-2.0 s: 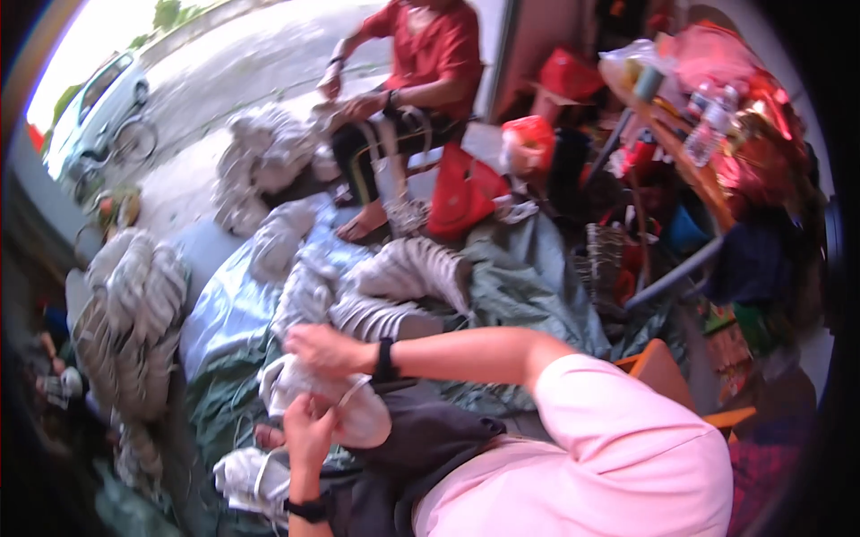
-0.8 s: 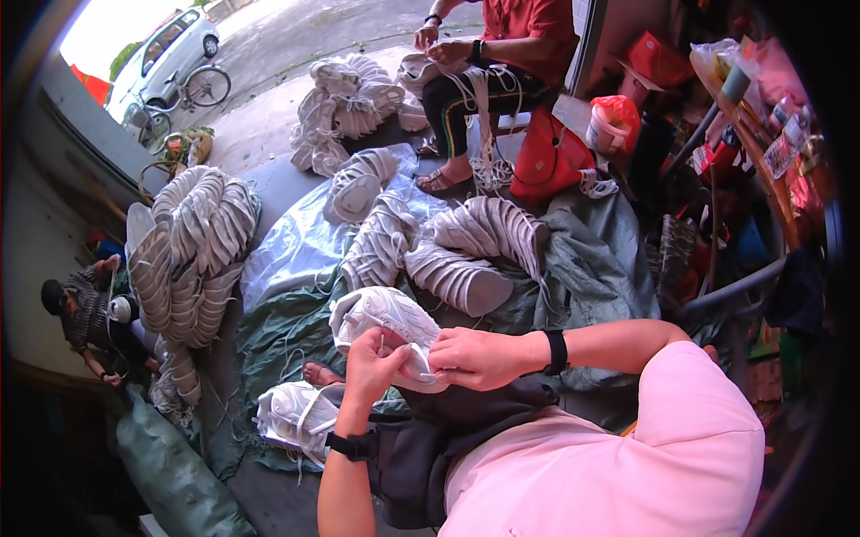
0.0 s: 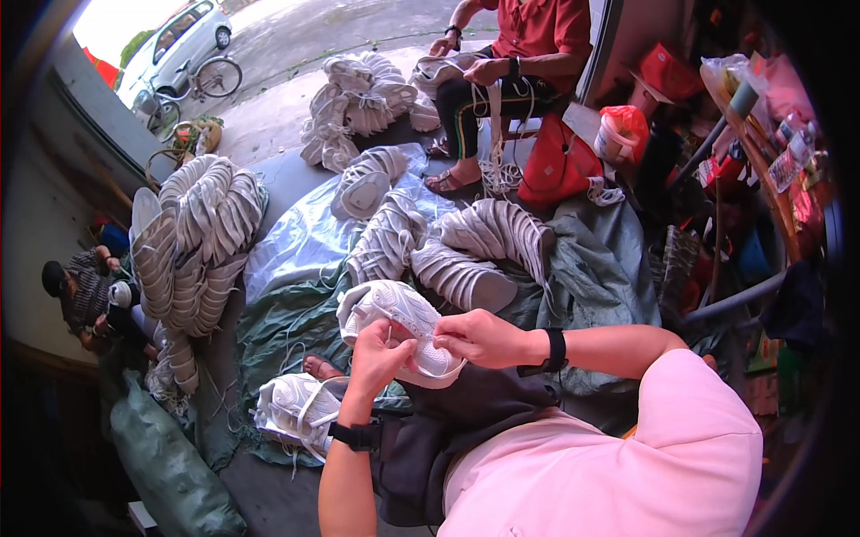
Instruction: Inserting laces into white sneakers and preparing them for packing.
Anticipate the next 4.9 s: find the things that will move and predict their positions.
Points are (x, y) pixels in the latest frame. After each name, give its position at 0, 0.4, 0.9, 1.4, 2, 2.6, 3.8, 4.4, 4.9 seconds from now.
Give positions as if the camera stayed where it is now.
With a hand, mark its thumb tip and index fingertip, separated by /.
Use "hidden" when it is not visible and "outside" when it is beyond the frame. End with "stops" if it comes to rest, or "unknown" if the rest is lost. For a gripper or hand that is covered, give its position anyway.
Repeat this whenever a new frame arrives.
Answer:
white sneaker upper: (403, 329) (400, 330) (397, 331) (390, 334) (394, 334) (394, 330) (388, 331) (378, 333) (368, 340)
white shoelace: (433, 360) (429, 359) (424, 361) (431, 377) (433, 376) (415, 345) (394, 346) (387, 350) (377, 351)
left hand: (419, 339)/(415, 332) (414, 341)/(409, 332) (413, 341)/(410, 332) (409, 344)/(405, 334) (410, 344)/(408, 334) (400, 338)/(408, 337) (405, 333)/(409, 333) (398, 335)/(400, 326) (382, 334)/(388, 334)
right hand: (443, 344)/(442, 341) (435, 331)/(442, 329) (427, 337)/(440, 334) (427, 319)/(423, 303) (431, 344)/(396, 297) (417, 330)/(395, 278) (396, 329)/(365, 281) (387, 336)/(353, 289) (385, 337)/(350, 293)

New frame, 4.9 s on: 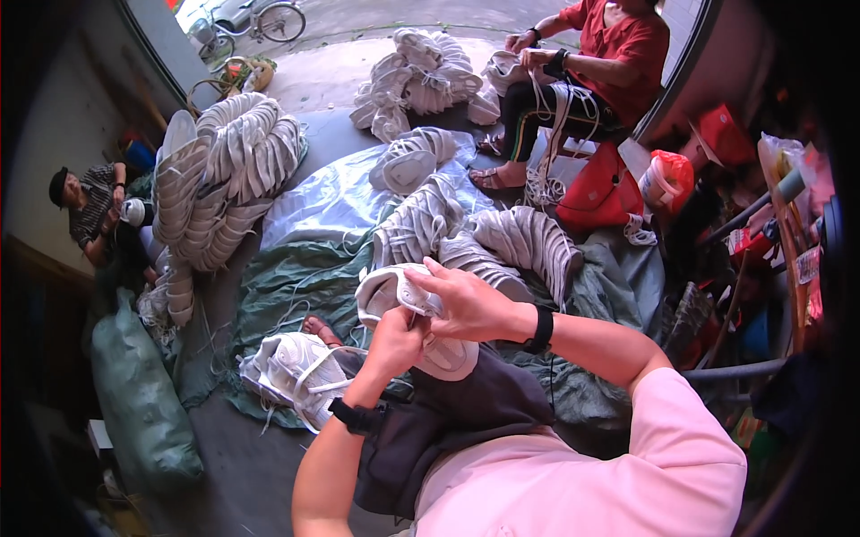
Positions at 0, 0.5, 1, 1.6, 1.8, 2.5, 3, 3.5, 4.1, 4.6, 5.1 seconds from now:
white sneaker upper: (418, 320) (416, 318) (418, 316) (419, 314) (421, 313) (429, 311) (439, 305) (430, 309) (435, 303) (437, 302) (430, 305)
white shoelace: (422, 333) (428, 328) (434, 328) (432, 324) (433, 325) (400, 328) (347, 350) (411, 337) (419, 321) (393, 330) (439, 324)
left hand: (433, 317)/(437, 318) (426, 323)/(421, 318) (428, 322)/(423, 322) (431, 320)/(425, 317) (434, 319)/(430, 317) (372, 324)/(372, 324) (218, 379)/(216, 376) (396, 334)/(392, 322) (409, 322)/(406, 321) (337, 336)/(326, 327) (438, 323)/(428, 321)
right hand: (437, 321)/(413, 267) (447, 305)/(441, 276) (455, 330)/(459, 322) (450, 323)/(459, 321) (453, 330)/(462, 323) (459, 323)/(466, 319) (469, 317)/(473, 312) (462, 320)/(467, 315) (466, 318)/(472, 312) (469, 313)/(471, 310) (463, 332)/(467, 315)

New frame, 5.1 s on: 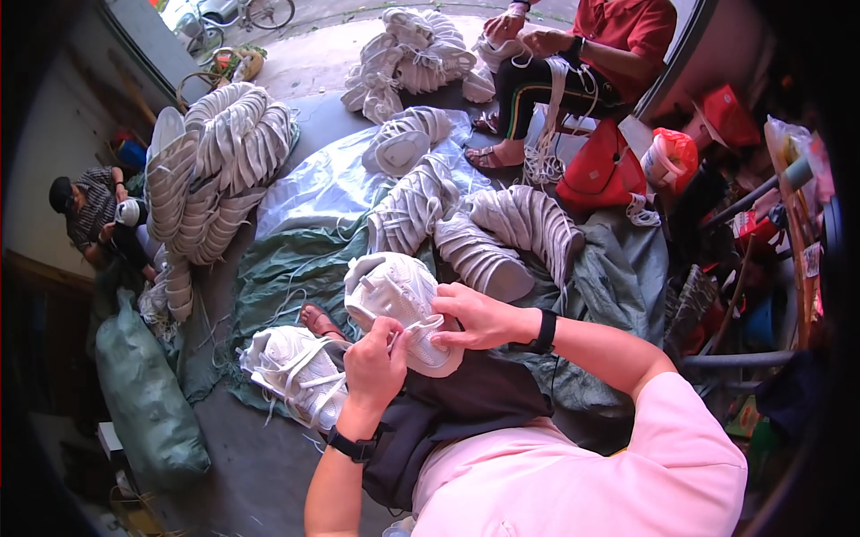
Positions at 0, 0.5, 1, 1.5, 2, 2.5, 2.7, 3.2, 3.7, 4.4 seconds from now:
white sneaker upper: (404, 310) (410, 309) (402, 308) (391, 315) (384, 322) stops
white shoelace: (414, 332) (412, 330) (413, 324) (404, 329) (398, 335) (396, 337) (396, 337) (395, 336) (398, 334) (391, 336)
left hand: (412, 331)/(402, 329) (401, 335)/(391, 335) (414, 324)/(398, 330) (408, 329)/(391, 334) (401, 335)/(384, 341) (401, 337)/(383, 342) (401, 336)/(385, 341) (399, 336)/(382, 342) (401, 335)/(386, 341) (387, 332)/(388, 337)
right hand: (440, 340)/(446, 320) (433, 328)/(451, 317) (428, 301)/(441, 317) (426, 325)/(439, 328) (423, 322)/(423, 331) (419, 327)/(426, 338) (421, 331)/(425, 342) (423, 327)/(419, 335) (426, 323)/(421, 332) (399, 337)/(402, 280)

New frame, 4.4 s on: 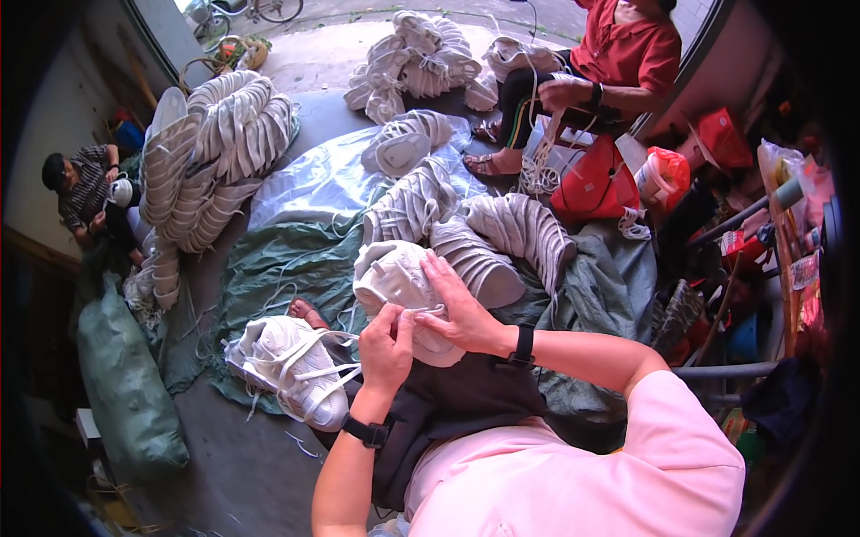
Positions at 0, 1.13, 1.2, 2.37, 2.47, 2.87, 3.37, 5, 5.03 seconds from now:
white sneaker upper: (408, 299) (430, 284) (431, 283) (431, 282) (431, 286) (433, 291) (433, 292) (420, 291) (419, 291)
white shoelace: (415, 314) (438, 301) (439, 300) (427, 301) (427, 303) (431, 305) (443, 326) (428, 340) (427, 338)
left hand: (412, 310)/(411, 315) (434, 303)/(431, 292) (435, 303)/(433, 295) (425, 295)/(416, 296) (425, 295)/(416, 296) (426, 298)/(419, 296) (447, 347)/(437, 348) (435, 347)/(428, 345) (430, 346)/(423, 345)
right hand: (422, 316)/(428, 258) (436, 309)/(443, 251) (438, 309)/(444, 250) unknown

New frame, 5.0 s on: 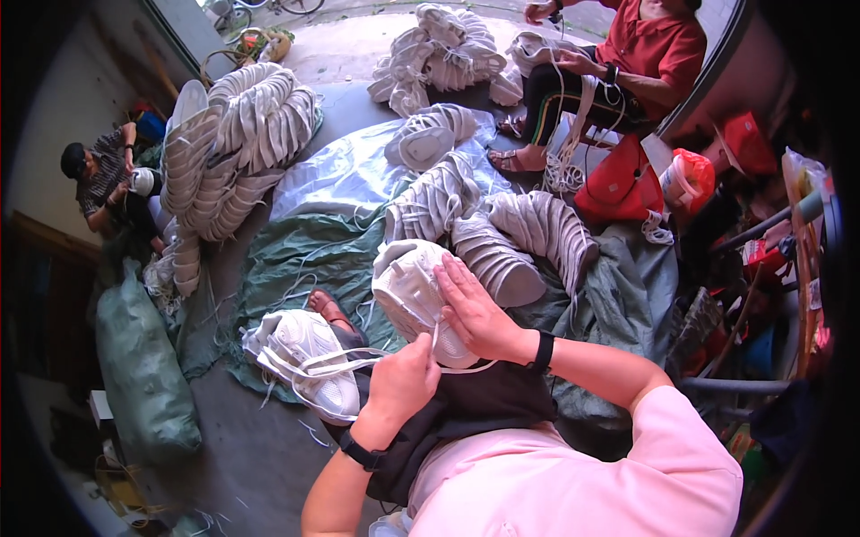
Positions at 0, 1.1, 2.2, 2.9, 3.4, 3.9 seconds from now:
white sneaker upper: (425, 302) (424, 304) (398, 341) (393, 337) (389, 331) (389, 331)
white shoelace: (433, 346) (339, 392) (307, 452) (336, 424) (314, 450) (364, 439)
left hand: (435, 355)/(428, 353) (221, 473)/(230, 475) (199, 536)/outside (190, 526)/(193, 523) (207, 468)/(223, 475) (365, 377)/(369, 374)
right hand: (450, 307)/(443, 264) (447, 309)/(440, 265) (405, 352)/(389, 313) (400, 353)/(366, 344) (374, 475)/(383, 458) outside

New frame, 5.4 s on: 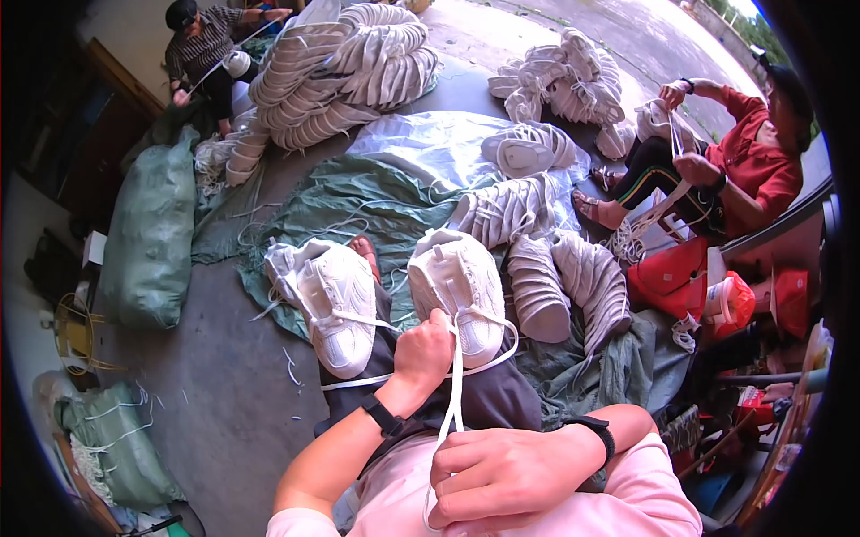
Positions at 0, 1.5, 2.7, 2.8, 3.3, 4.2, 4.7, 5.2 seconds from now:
white shoelace: (457, 380) (417, 384) (417, 384) (418, 385) (422, 387) (430, 388) (428, 394) (429, 399)
left hand: (451, 322)/(442, 326) (433, 321)/(426, 321) (427, 323)/(443, 298) (429, 321)/(443, 297) (439, 326)/(444, 304) (442, 309)/(435, 307) (441, 314)/(434, 310) (447, 316)/(433, 314)
right hand: outside/(462, 524) (452, 272)/(471, 234) (451, 296)/(480, 249) (450, 296)/(479, 248) (455, 296)/(482, 249) (454, 296)/(481, 247) (451, 301)/(481, 253) (452, 306)/(482, 257)

